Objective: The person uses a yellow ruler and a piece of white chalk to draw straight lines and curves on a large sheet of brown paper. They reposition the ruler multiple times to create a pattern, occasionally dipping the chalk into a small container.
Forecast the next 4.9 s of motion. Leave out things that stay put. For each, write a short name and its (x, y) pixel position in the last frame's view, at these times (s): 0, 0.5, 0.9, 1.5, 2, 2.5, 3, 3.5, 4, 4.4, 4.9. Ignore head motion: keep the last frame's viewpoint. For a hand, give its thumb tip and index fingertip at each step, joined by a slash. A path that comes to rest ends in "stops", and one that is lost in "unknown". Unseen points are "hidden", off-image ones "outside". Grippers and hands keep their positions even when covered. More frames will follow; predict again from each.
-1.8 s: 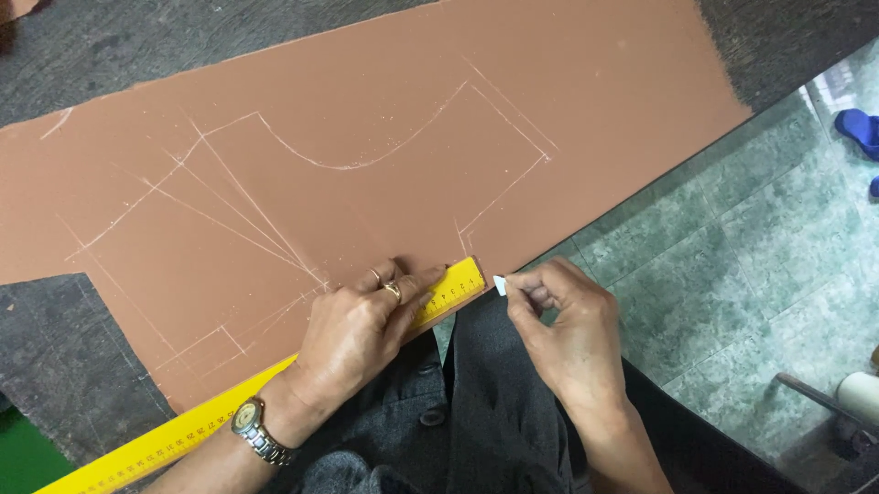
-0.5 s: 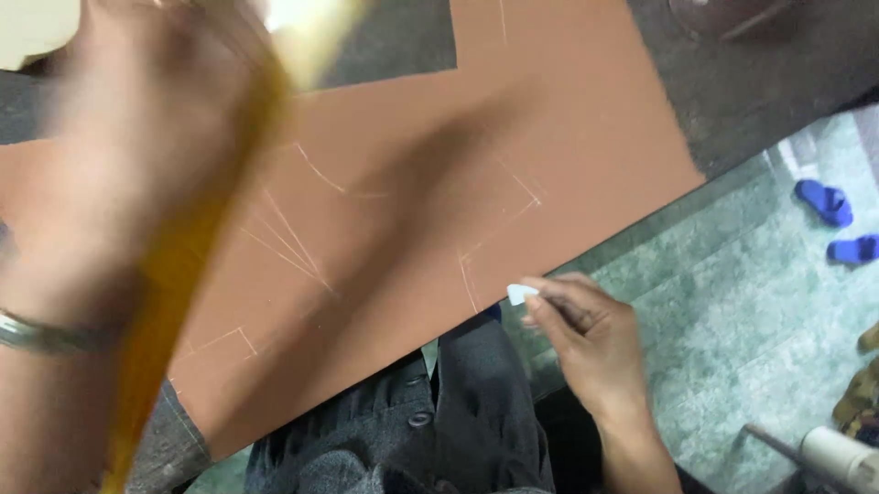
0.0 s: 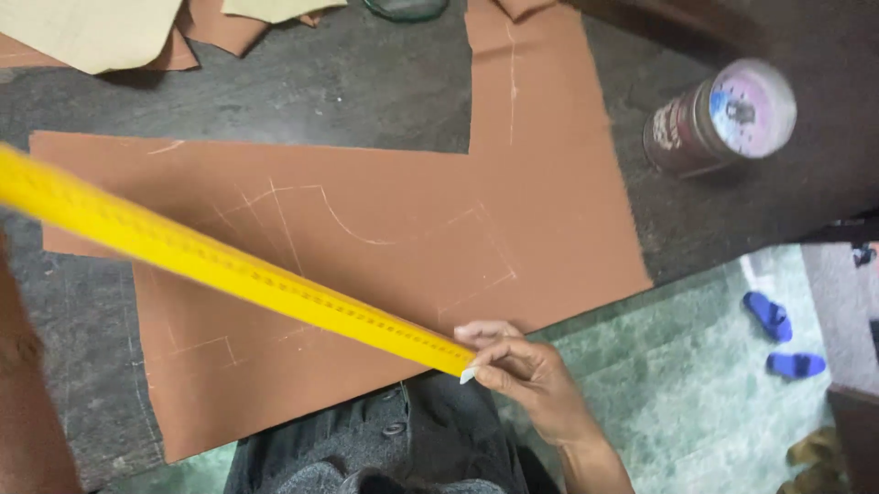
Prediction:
yellow ruler: (227, 270) (317, 359) (420, 330) (478, 329) (475, 320) stops
white tailor's chalk: (468, 373) (560, 334) (634, 257) (661, 221) stops
left hand: outside/(3, 187) (116, 412)/(113, 402) (209, 400)/(187, 404) (280, 442)/(279, 442) (276, 425)/(278, 435) (280, 423)/(279, 431) stops
right hand: (476, 372)/(471, 375) (566, 332)/(561, 331) (648, 258)/(643, 259) (674, 219)/(673, 217) (672, 217)/(675, 213) (672, 216)/(677, 213) (673, 217)/(681, 214) (673, 216)/(678, 212) stops

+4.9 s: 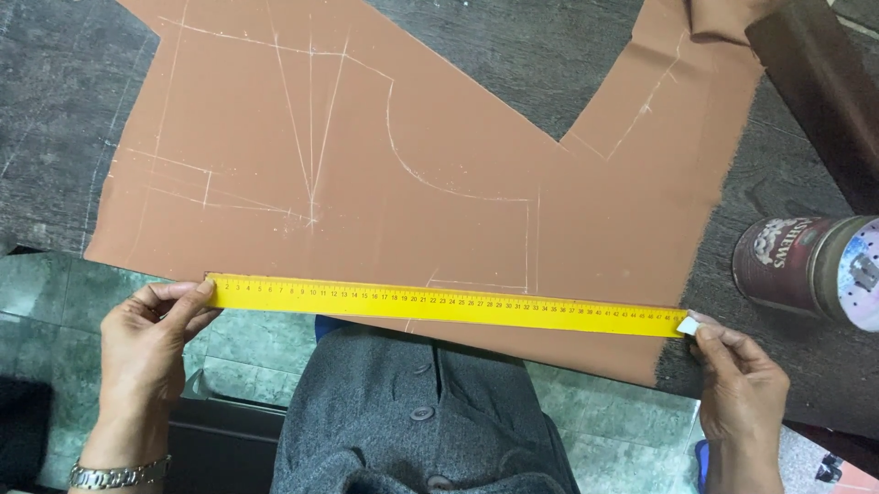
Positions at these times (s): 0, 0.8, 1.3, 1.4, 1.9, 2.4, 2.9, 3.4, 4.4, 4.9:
yellow ruler: (449, 305) (444, 299) (434, 295) (432, 294) (441, 294) (438, 297) (407, 301) (435, 299) stops
white tailor's chalk: (688, 325) (464, 285) (440, 283) (444, 283) (464, 281) stops
small white chalk fragment: hidden hidden hidden hidden hidden (530, 275) outside hidden hidden hidden
left hand: (204, 284)/(196, 290) (456, 353)/(451, 306) (473, 339)/(451, 306) (477, 339)/(450, 308) (480, 340)/(462, 311) (477, 334)/(502, 298) (458, 332)/(491, 300) (471, 337)/(498, 302) (484, 342)/(495, 302) (482, 343)/(492, 301)
right hand: (702, 330)/(705, 327) (469, 288)/(472, 285) (443, 286)/(443, 286) (435, 287)/(448, 294) (469, 305)/(473, 310) (533, 279)/(529, 271) outside (549, 278)/(551, 280) (471, 282)/(486, 282) (471, 284)/(482, 286)

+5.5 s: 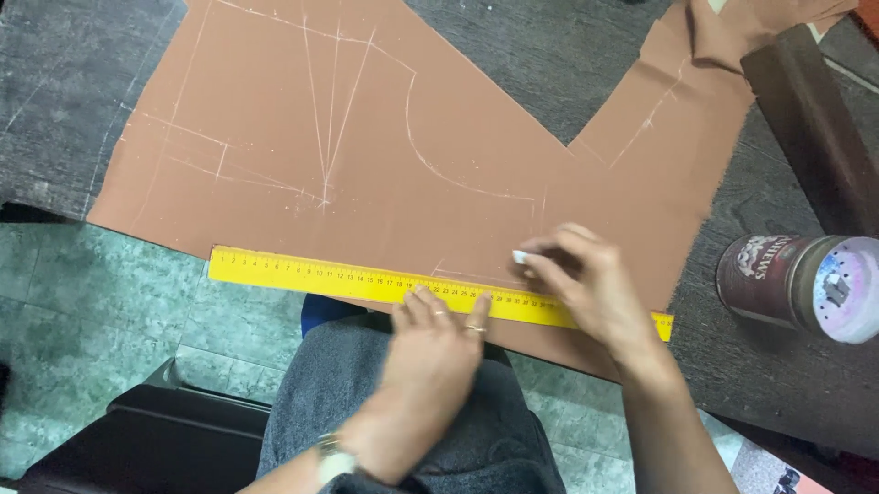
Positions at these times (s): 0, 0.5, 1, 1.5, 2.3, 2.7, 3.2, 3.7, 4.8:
white tailor's chalk: (521, 257) (641, 318) (517, 287) (503, 271) (535, 300) (473, 287) (451, 280) hidden hidden
left hand: (456, 333)/(486, 297) (202, 272)/(209, 285) (450, 353)/(444, 300) (419, 336)/(412, 309) (437, 290)/(446, 281) (451, 356)/(456, 300) (474, 351)/(471, 298) (478, 353)/(473, 298) (500, 338)/(514, 299)
right hand: (523, 259)/(517, 260) (641, 321)/(648, 309) (518, 291)/(516, 288) (506, 277)/(503, 275) (545, 302)/(544, 292) (473, 288)/(478, 289) (452, 279)/(464, 289) (462, 281)/(479, 294) (541, 292)/(543, 299)

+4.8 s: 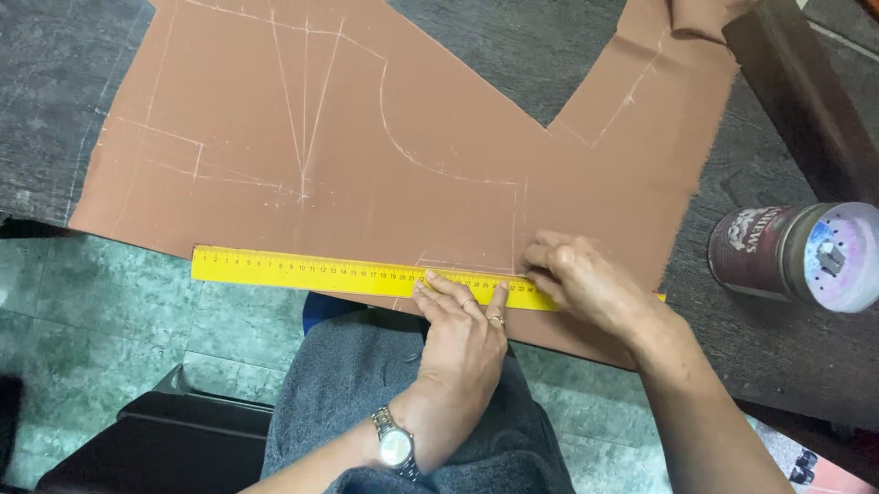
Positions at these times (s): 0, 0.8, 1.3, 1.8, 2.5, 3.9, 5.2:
yellow ruler: (426, 281) (400, 288) (454, 291) stops
white tailor's chalk: hidden (670, 305) (793, 256) hidden hidden outside outside
can with purple perforated lid: (797, 255) (797, 255) (782, 254) (761, 257) (782, 240) outside outside
metal razor blade: (831, 259) (831, 259) (831, 259) (831, 259) (831, 259) outside outside
left hand: (491, 323)/(505, 284) (592, 308)/(577, 306) (798, 239)/(776, 250) (833, 251)/(818, 220) (841, 224)/(831, 203) outside outside
right hand: (530, 275)/(532, 282) (673, 310)/(678, 302) outside (856, 262)/(865, 253) outside outside outside

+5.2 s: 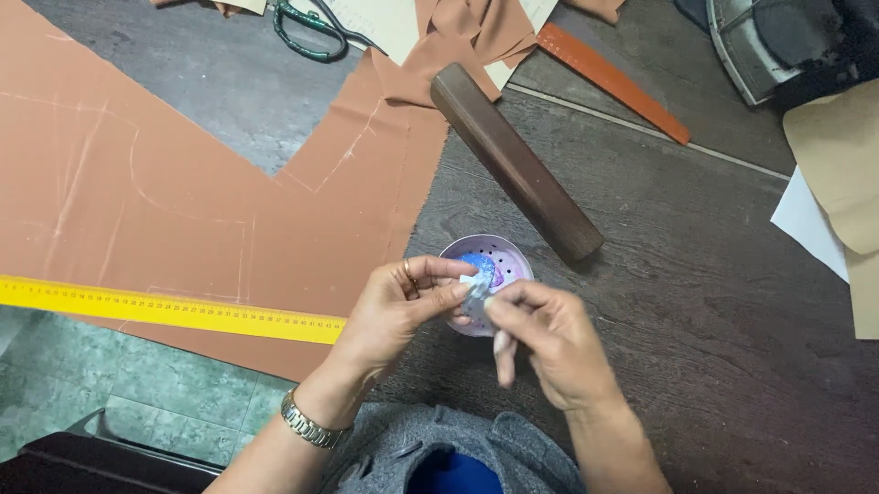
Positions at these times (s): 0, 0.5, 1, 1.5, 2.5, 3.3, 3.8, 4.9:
white tailor's chalk: (470, 281) (471, 285) (468, 288) (465, 291) (463, 302) (457, 295) (457, 291) (460, 298)
metal razor blade: (479, 296) (467, 310) (467, 311) (466, 311) (490, 286) (466, 308) stops
left hand: (466, 291)/(474, 272) (463, 289)/(473, 277) (461, 292)/(470, 280) (459, 298)/(469, 285) (460, 306)/(468, 298) (458, 305)/(464, 287) (450, 296)/(460, 284) (457, 303)/(465, 293)
right hand: (488, 308)/(486, 323) (477, 308)/(484, 323) (476, 309)/(485, 324) (477, 309)/(483, 323) (503, 288)/(508, 301) (476, 306)/(472, 314) (468, 311)/(473, 327) (474, 306)/(479, 326)

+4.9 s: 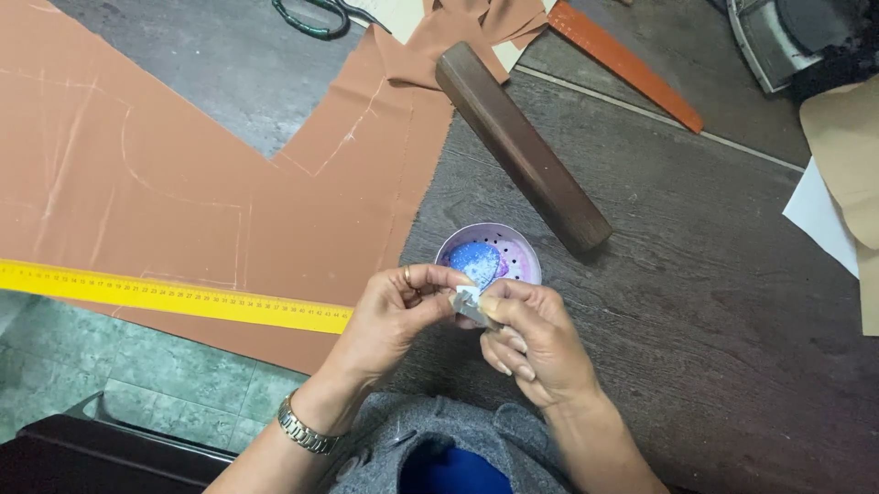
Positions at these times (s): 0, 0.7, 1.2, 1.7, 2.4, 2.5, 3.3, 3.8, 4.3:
metal razor blade: (471, 309) (491, 289) (473, 308) (480, 305) (473, 294) (466, 310) (495, 280) (503, 274) (466, 314)
left hand: (465, 298)/(473, 287) (469, 314)/(478, 304) (462, 303)/(470, 294) (475, 314)/(482, 293) (461, 292)/(469, 280) (459, 290)/(469, 278) (473, 302)/(477, 277) (471, 289)/(475, 276) (466, 285)/(476, 276)
right hand: (482, 301)/(487, 322) (503, 288)/(510, 305) (482, 303)/(490, 319) (488, 298)/(483, 313) (488, 301)/(490, 318) (478, 309)/(483, 328) (505, 282)/(501, 293) (513, 279)/(506, 283) (475, 307)/(480, 326)

